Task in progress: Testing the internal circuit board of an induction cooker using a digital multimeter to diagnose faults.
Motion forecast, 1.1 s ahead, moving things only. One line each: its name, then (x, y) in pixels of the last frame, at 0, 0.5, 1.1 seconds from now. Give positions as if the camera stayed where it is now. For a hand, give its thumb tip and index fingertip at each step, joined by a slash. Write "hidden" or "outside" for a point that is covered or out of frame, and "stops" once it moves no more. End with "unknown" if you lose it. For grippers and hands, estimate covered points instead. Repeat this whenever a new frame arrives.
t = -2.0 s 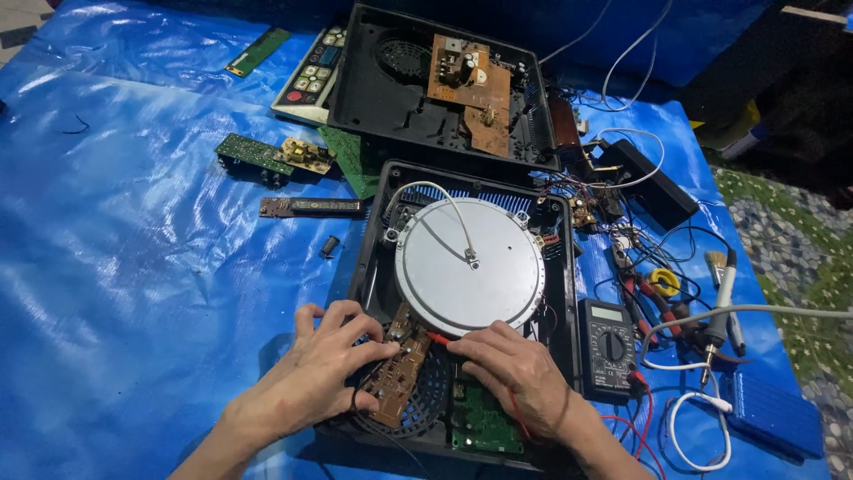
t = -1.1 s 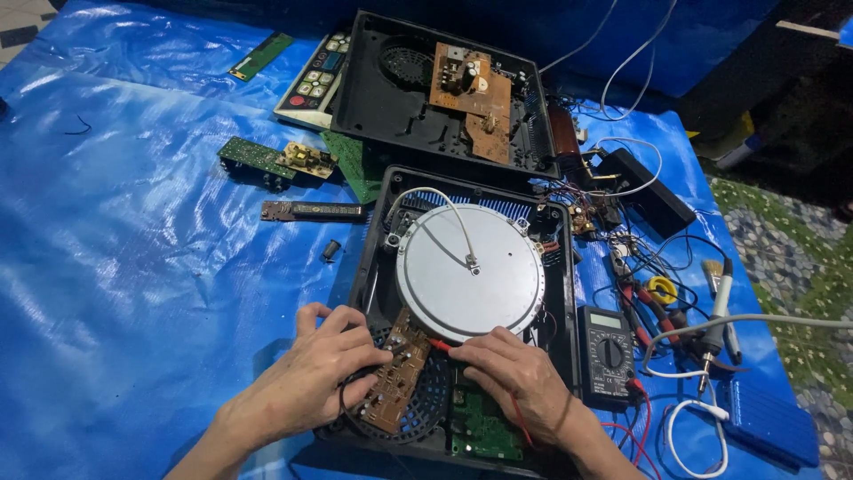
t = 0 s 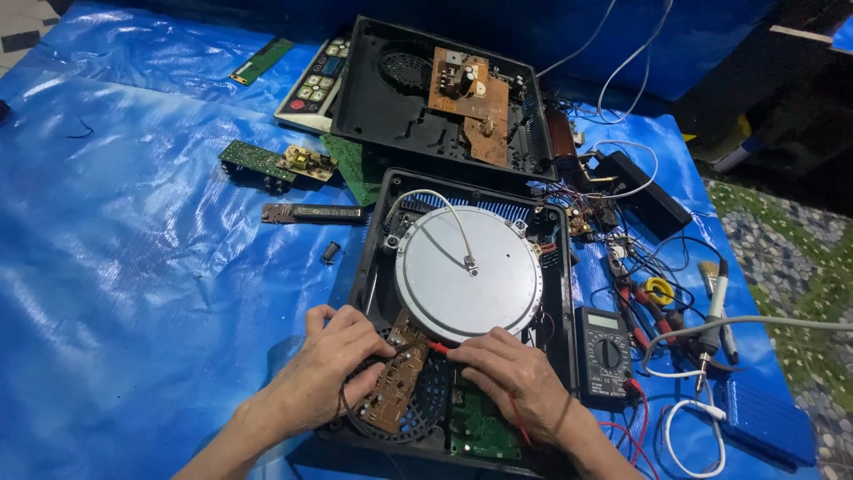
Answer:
black multimeter probe: (375, 360) (365, 353) (358, 349)
left hand: (383, 369)/(390, 357) (380, 358)/(383, 353) (371, 355)/(373, 350)

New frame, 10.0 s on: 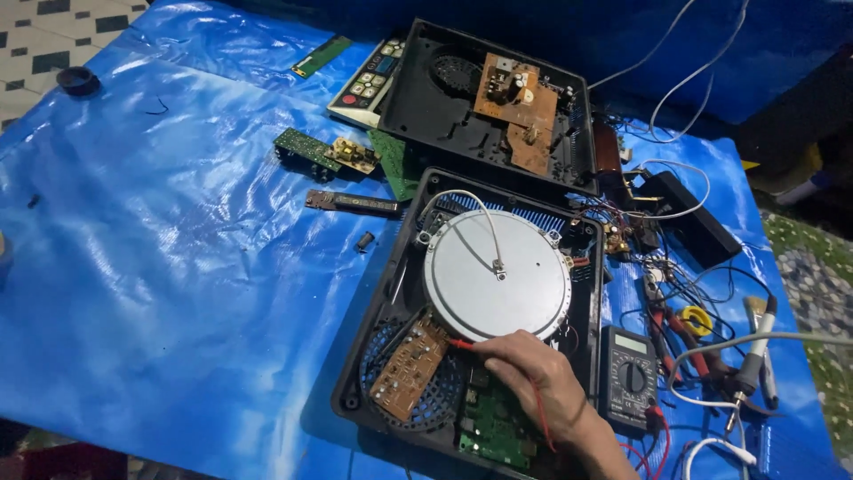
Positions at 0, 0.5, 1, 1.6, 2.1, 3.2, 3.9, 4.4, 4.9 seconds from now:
black multimeter probe: (399, 336) (403, 328) (401, 337) (391, 325) (379, 311) (380, 315) stops

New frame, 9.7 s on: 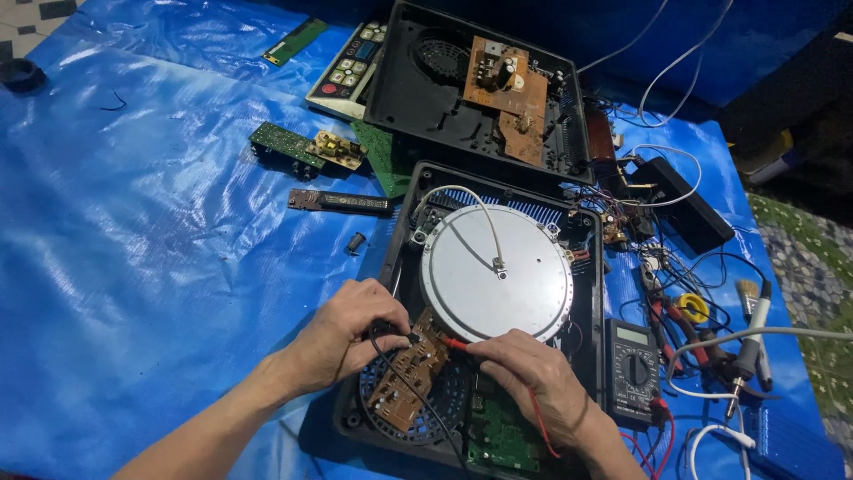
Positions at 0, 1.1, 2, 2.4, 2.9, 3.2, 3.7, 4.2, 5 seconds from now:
red multimeter probe: (467, 347) (466, 347) (466, 346) (466, 347) (465, 348) (465, 350) (466, 347) (502, 328) (574, 266)
black multimeter probe: (384, 328) (387, 331) (389, 331) (386, 330) (386, 333) (383, 339) (384, 339) (387, 335) (397, 317)
left hand: (410, 345)/(408, 334) (413, 349)/(410, 338) (411, 344)/(407, 339) (412, 343)/(408, 337) (411, 341)/(407, 334) (406, 343)/(410, 336) (410, 341)/(419, 335) (408, 337)/(416, 335) (411, 321)/(424, 314)
right hand: (485, 364)/(469, 348) (485, 365)/(468, 348) (483, 364)/(468, 348) (485, 365)/(469, 348) (482, 368)/(469, 349) (482, 371)/(468, 352) (481, 367)/(469, 348) (522, 349)/(509, 333) (568, 296)/(564, 272)

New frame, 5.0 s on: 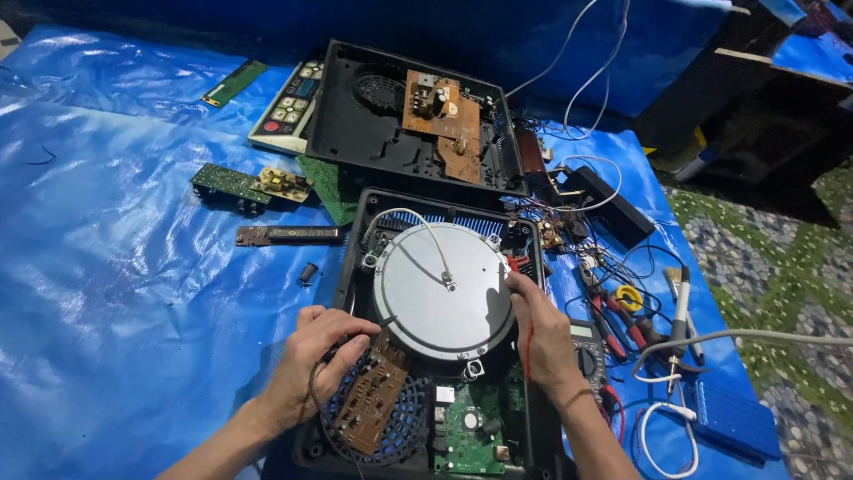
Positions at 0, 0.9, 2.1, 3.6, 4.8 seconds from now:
red multimeter probe: (516, 271) (495, 310) (426, 363) (424, 364) (469, 359)
black multimeter probe: (350, 339) (349, 355) (353, 365) (353, 364) (346, 358)
left hand: (365, 341)/(377, 333) (377, 360)/(379, 345) (379, 368)/(379, 361) (379, 364)/(378, 362) (375, 359)/(373, 359)
right hand: (513, 300)/(508, 278) (514, 318)/(500, 309) (436, 384)/(427, 365) (435, 383)/(425, 366) (484, 355)/(475, 358)

